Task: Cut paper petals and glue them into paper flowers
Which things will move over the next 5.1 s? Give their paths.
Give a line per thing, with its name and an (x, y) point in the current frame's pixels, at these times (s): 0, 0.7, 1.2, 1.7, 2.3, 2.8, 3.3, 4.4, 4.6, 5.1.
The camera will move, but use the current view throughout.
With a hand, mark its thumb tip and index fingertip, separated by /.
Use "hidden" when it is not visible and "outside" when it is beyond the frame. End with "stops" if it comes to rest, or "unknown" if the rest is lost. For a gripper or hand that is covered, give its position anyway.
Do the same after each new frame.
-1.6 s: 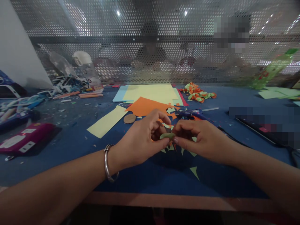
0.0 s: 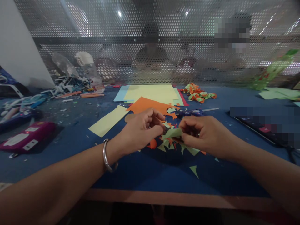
light green paper petal: (173, 133) (164, 124) (153, 130) (162, 129) (166, 132) (169, 131) (169, 130) (169, 129) (167, 133) (168, 133)
left hand: (165, 130)/(162, 123) (168, 123)/(162, 124) (148, 137)/(152, 134) (164, 129)/(163, 122) (173, 133)/(165, 131) (179, 137)/(173, 138) (171, 134)/(172, 136) (168, 133)/(169, 140) (169, 138)/(168, 140) (173, 138)/(169, 143)
right hand: (182, 138)/(185, 140) (179, 133)/(178, 136) (180, 136)/(180, 139) (176, 136)/(173, 138) (177, 137)/(173, 141) (176, 133)/(177, 137) (174, 132)/(174, 135) (172, 132)/(174, 136) stops

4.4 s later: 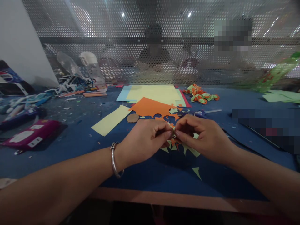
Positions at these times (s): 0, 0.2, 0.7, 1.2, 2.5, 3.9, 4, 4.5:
light green paper petal: (172, 130) (171, 133) (171, 134) (171, 135) (156, 129) hidden hidden hidden
orange paper petal: (156, 144) (156, 144) (156, 144) (156, 144) (156, 144) (164, 126) (166, 129) (167, 134)
left hand: (171, 133)/(172, 140) (172, 138)/(171, 141) (177, 139)/(172, 144) (175, 141)/(172, 146) (158, 123)/(152, 130) (164, 128)/(164, 121) (167, 130)/(166, 121) (172, 134)/(171, 124)
right hand: (175, 133)/(177, 137) (176, 133)/(178, 138) (175, 133)/(179, 137) (174, 135)/(178, 139) (179, 130)/(180, 135) (179, 133)/(175, 133) (178, 134)/(172, 131) (177, 137)/(173, 141)

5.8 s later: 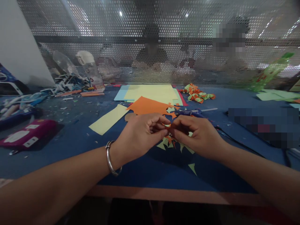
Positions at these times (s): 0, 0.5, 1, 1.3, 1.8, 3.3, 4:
left hand: (171, 132)/(172, 126) (167, 134)/(173, 126) (167, 134)/(167, 136) (169, 132)/(166, 137) (169, 130)/(168, 135) (167, 125)/(165, 129) (136, 127)/(140, 123)

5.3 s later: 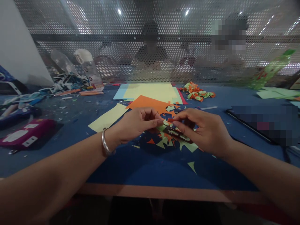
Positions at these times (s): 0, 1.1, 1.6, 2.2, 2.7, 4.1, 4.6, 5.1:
light green paper petal: (164, 124) (163, 123) (166, 123) (166, 125) (167, 127) (168, 129) (167, 128) (165, 127)
orange paper petal: (171, 121) (166, 124) (168, 127) (166, 129) stops
left hand: (166, 122)/(160, 123) (166, 125)/(162, 118) (167, 127)/(163, 120) (166, 132)/(165, 126) (169, 130)/(165, 129) (167, 131)/(167, 129) (162, 133)/(165, 126) (162, 132)/(166, 124)
right hand: (176, 123)/(174, 123) (172, 126)/(168, 126) (172, 130)/(173, 134) (170, 131)/(171, 135) (170, 132)/(172, 136) (170, 132)/(173, 137) (167, 136)/(169, 136) (170, 132)/(170, 135)

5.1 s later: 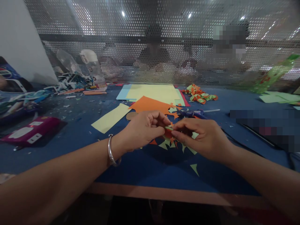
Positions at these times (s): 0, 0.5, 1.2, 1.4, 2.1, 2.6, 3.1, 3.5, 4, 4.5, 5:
light green paper petal: (169, 128) (169, 125) (172, 125) (174, 124) (173, 121) (171, 118) (171, 119) (170, 118) (174, 122) (166, 111) (162, 110)
orange paper petal: (168, 133) (170, 132) (173, 128) (174, 129) (174, 126) (173, 123) (171, 123) (170, 124) (174, 125) (165, 117) (162, 116)
left hand: (165, 133)/(169, 125) (172, 129)/(165, 118) (175, 128)/(165, 123) (175, 126)/(165, 123) (172, 120)/(164, 118) (176, 122)/(164, 117) (174, 123)/(166, 117) (173, 124)/(167, 118) (170, 122)/(176, 122) (162, 117)/(163, 116) (163, 114)/(160, 114)
right hand: (173, 133)/(173, 136) (173, 130)/(175, 135) (175, 128)/(177, 131) (175, 127)/(178, 132) (175, 124)/(181, 131) (175, 122)/(178, 128) (174, 124)/(174, 128) (177, 123)/(176, 129) (178, 121)/(178, 125) (195, 114)/(202, 113) (199, 114)/(206, 110)

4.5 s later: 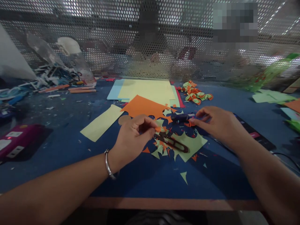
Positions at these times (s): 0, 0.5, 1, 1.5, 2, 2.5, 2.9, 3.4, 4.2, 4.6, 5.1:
light green paper petal: (159, 123) (155, 121) (152, 114) (158, 121) (159, 121) (159, 120) (158, 120) (158, 119) (161, 122) (160, 122) (164, 131)
orange paper petal: (158, 129) (154, 127) (152, 120) (157, 126) (158, 127) (158, 126) (158, 126) (158, 125) (161, 127) (159, 128) (164, 136)
blue hot glue gun: (186, 118) (189, 115) (197, 106) (191, 108) (188, 109) (188, 108) (189, 108) (189, 107) (188, 112) (186, 117) (186, 117)
left hand: (155, 129)/(156, 128) (156, 125)/(153, 125) (152, 119)/(151, 118) (156, 125)/(153, 124) (158, 128)/(154, 126) (158, 128)/(154, 126) (158, 128)/(153, 126) (157, 126)/(153, 125) (160, 128)/(155, 125) (161, 128)/(156, 123) (167, 135)/(163, 132)
right hand: (188, 121)/(196, 119) (193, 120)/(200, 116) (198, 113)/(208, 110) (195, 117)/(203, 115) (195, 119)/(203, 121) (195, 119)/(203, 123) (196, 119)/(204, 122) (196, 118)/(204, 121) (192, 117)/(201, 117) (188, 121)/(195, 119) (172, 138)/(169, 132)

